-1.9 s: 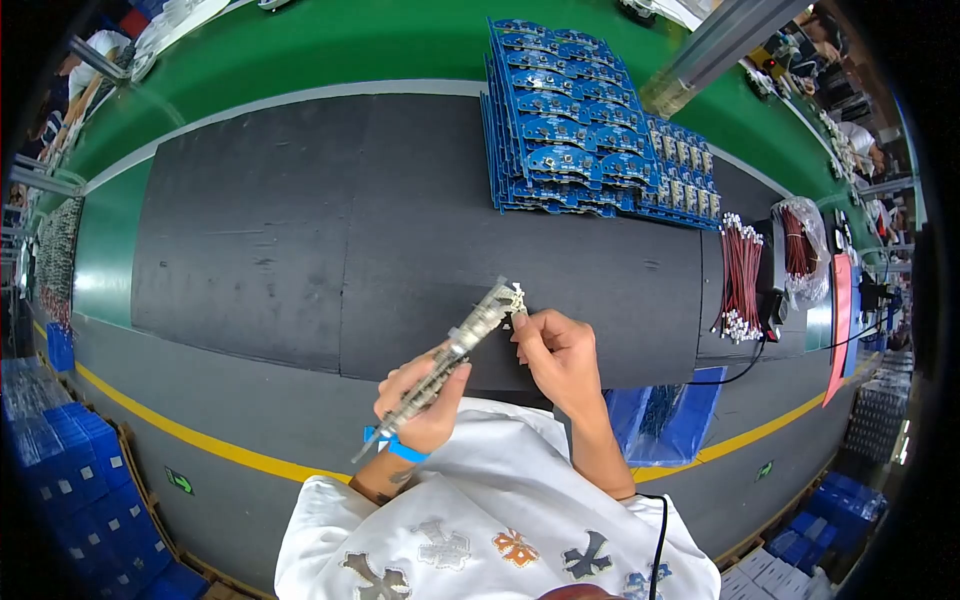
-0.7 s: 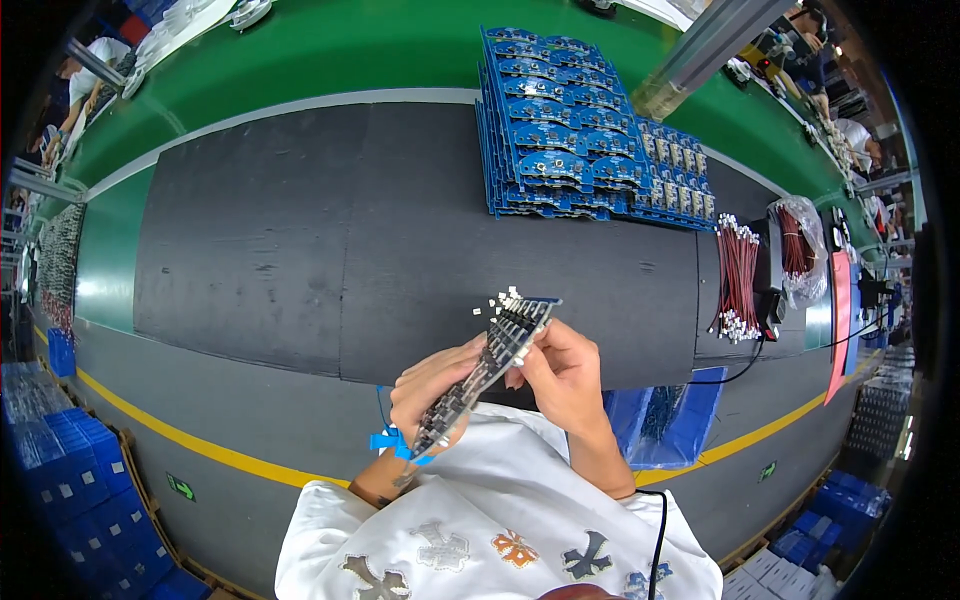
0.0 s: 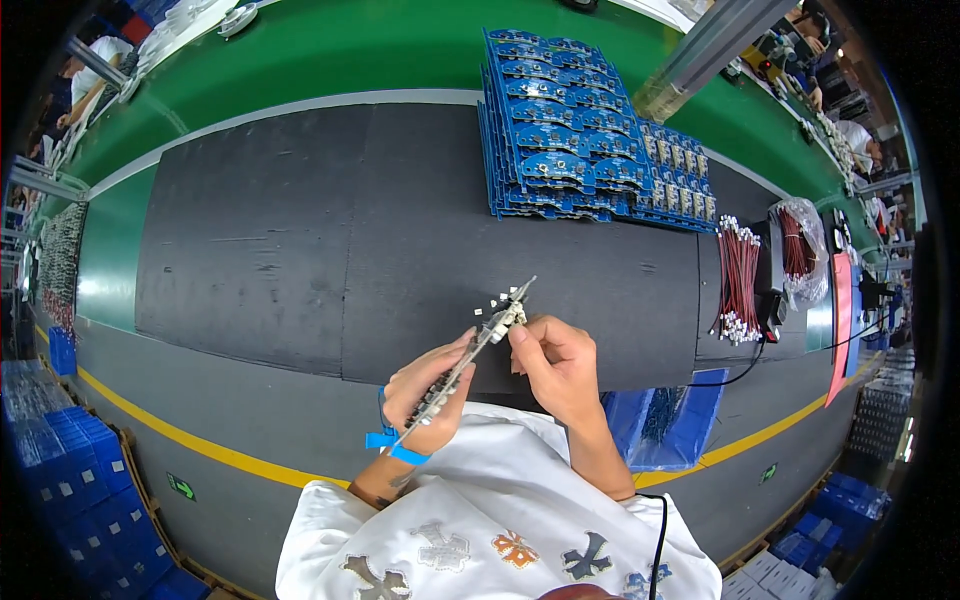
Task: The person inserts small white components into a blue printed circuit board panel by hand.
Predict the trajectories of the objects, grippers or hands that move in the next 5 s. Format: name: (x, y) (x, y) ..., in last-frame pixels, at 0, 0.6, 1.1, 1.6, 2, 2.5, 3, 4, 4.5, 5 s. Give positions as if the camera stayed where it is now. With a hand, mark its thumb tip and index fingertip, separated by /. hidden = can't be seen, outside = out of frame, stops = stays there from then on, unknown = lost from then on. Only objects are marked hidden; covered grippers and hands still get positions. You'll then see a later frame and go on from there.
blue printed circuit board panel: (462, 364) (493, 375) (491, 373) (449, 337) (494, 366) (499, 381) (500, 384) (449, 332) (371, 307) (416, 305)
left hand: (469, 370)/(457, 349) (486, 389)/(479, 358) (486, 390)/(476, 356) (461, 367)/(452, 347) (482, 381)/(475, 350) (489, 402)/(483, 362) (489, 404)/(482, 360) (458, 370)/(449, 352) (385, 380)/(366, 314) (464, 384)/(422, 318)
right hand: (515, 333)/(517, 349) (526, 341)/(515, 364) (528, 340)/(512, 354) (542, 336)/(525, 361) (541, 342)/(528, 360) (553, 362)/(539, 381) (562, 364)/(542, 379) (538, 376)/(526, 385) (507, 281)/(500, 262) (501, 345)/(509, 327)

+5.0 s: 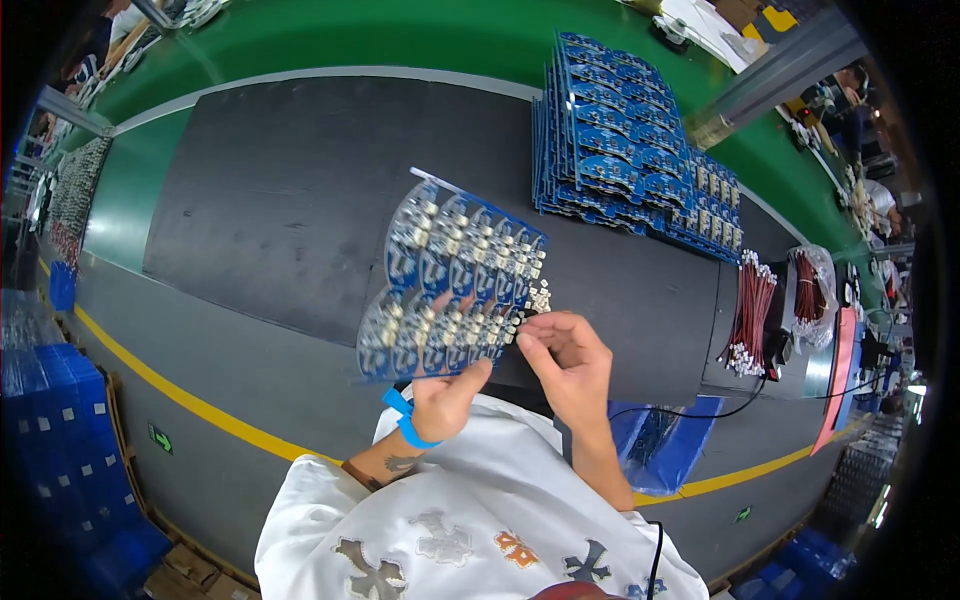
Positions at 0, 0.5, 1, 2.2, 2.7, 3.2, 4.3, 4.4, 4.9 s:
blue printed circuit board panel: (447, 285) (508, 329) (505, 325) (514, 326) (522, 321) (522, 324) (508, 290) (502, 289) (516, 294)
left hand: (482, 371)/(452, 298) (500, 374)/(504, 330) (491, 367)/(500, 326) (496, 364)/(516, 320) (501, 360)/(515, 312) (501, 350)/(500, 313) (482, 341)/(490, 292) (481, 342)/(493, 297) (495, 340)/(504, 294)
right hand: (525, 338)/(535, 321) (530, 337)/(535, 324) (525, 333)/(531, 318) (524, 329)/(530, 309) (523, 329)/(530, 311) (511, 337)/(519, 317) (509, 321)/(506, 301) stops

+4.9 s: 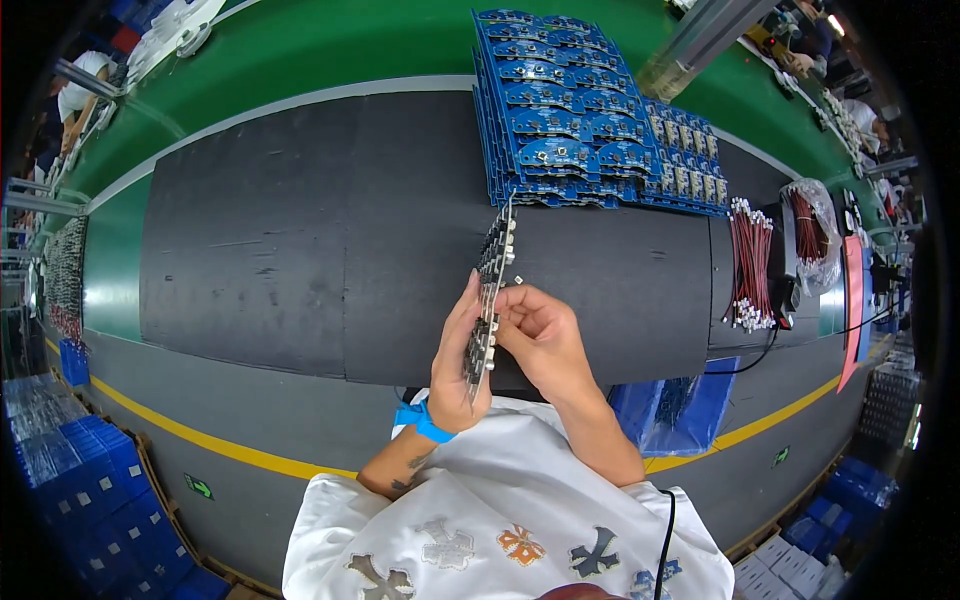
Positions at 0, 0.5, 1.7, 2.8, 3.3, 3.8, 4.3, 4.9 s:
blue printed circuit board panel: (490, 297) (479, 292) (486, 292) hidden (494, 299) (495, 299) (492, 298) (469, 291)
right hand: (488, 319)/(487, 307) (487, 316)/(488, 299) (490, 324)/(492, 302) (499, 331)/(498, 305) (515, 336)/(515, 306) (515, 330)/(511, 304) (517, 331)/(516, 304) (504, 267)/(505, 250)

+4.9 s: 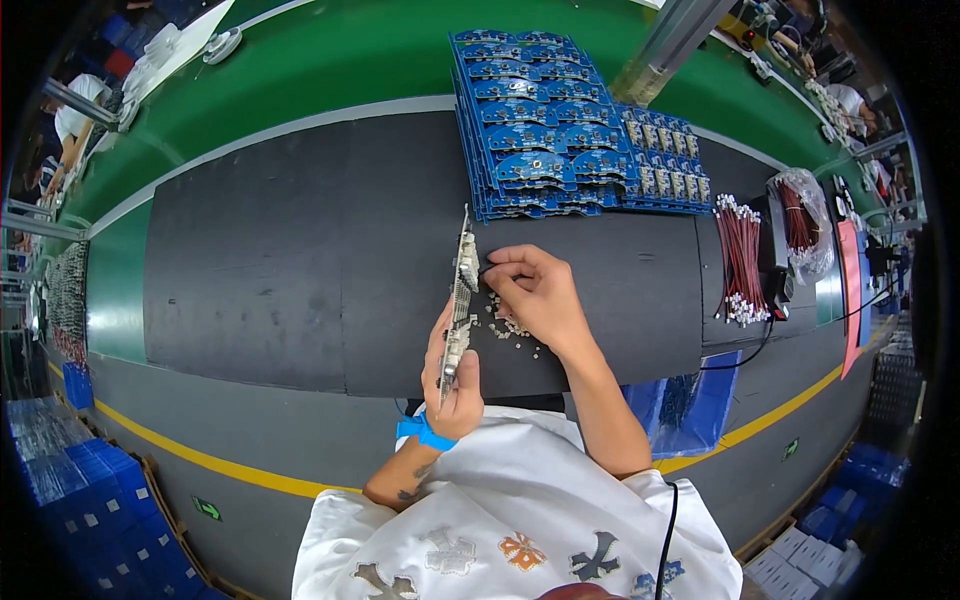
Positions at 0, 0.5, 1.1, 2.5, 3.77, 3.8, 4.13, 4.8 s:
blue printed circuit board panel: (461, 303) (445, 327) (453, 331) (466, 317) (476, 321) stops
left hand: (468, 355)/(453, 313) (460, 369)/(461, 341) (464, 374)/(450, 341) (471, 363)/(459, 328) (478, 354)/(470, 330) stops

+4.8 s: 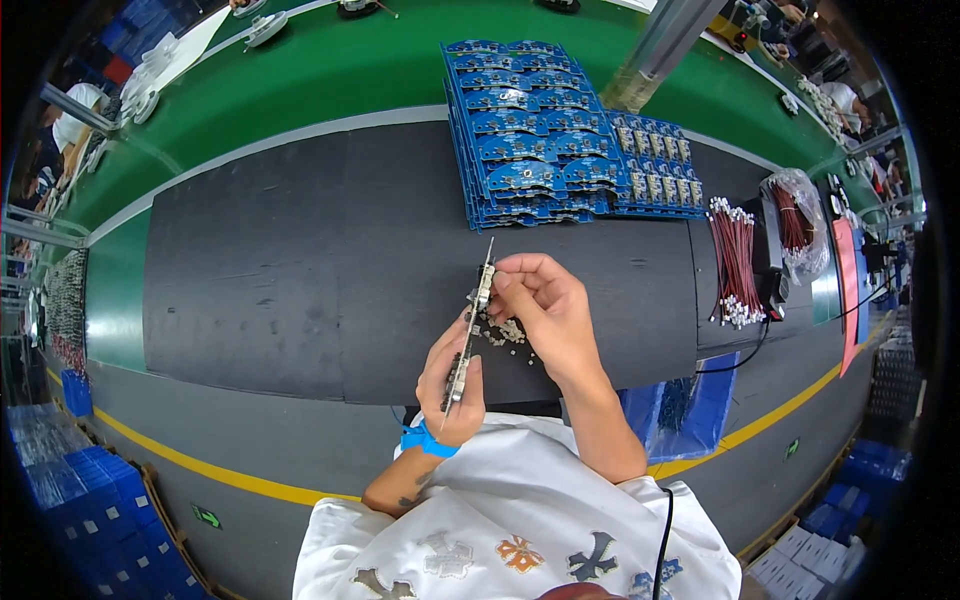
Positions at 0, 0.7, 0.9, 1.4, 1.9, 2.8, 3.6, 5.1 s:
right hand: (499, 282)/(497, 270) (493, 282)/(493, 267) (493, 286)/(493, 271) (495, 284)/(494, 266) (499, 288)/(496, 267) (502, 282)/(504, 262) (515, 280)/(513, 260) (538, 276)/(537, 271)

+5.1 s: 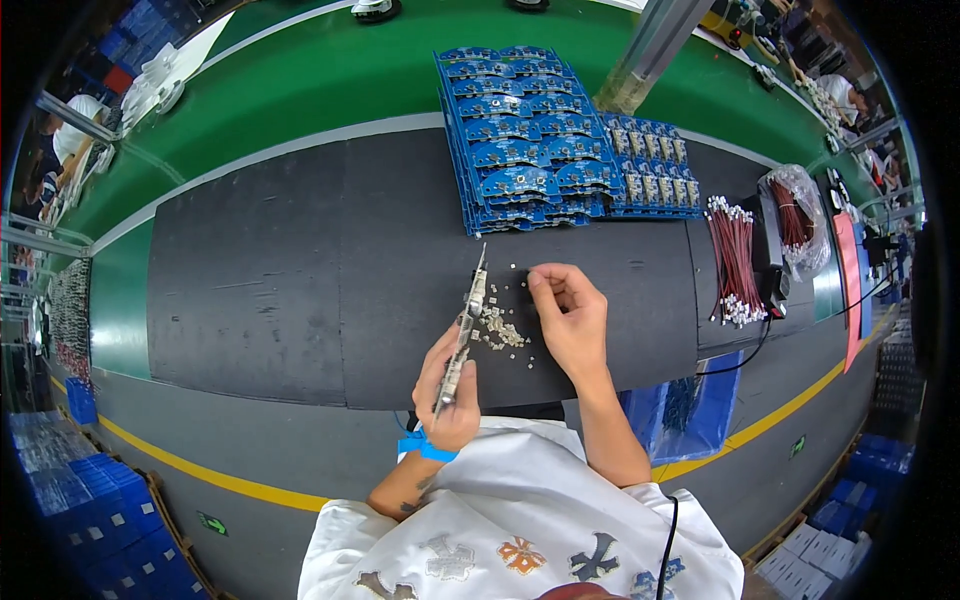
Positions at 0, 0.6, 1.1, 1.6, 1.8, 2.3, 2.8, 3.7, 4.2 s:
blue printed circuit board panel: (463, 330) (439, 332) (353, 314) (472, 360) (489, 362) (496, 367) (710, 264) (642, 161) (643, 163)
left hand: (466, 367)/(458, 344) (403, 373)/(441, 329) (349, 359)/(337, 328) (430, 375)/(441, 336) (443, 377)/(456, 342) (467, 410)/(474, 354) (435, 369)/(455, 332) (446, 353)/(460, 333) (447, 352)/(460, 334)
right hand: (534, 280)/(534, 275) (550, 285)/(548, 279) (551, 284)/(551, 278) (568, 327)/(552, 317) (572, 334)/(559, 325) (580, 334)/(569, 327) (733, 307)/(732, 298) (693, 201)/(683, 204) (686, 200)/(675, 212)

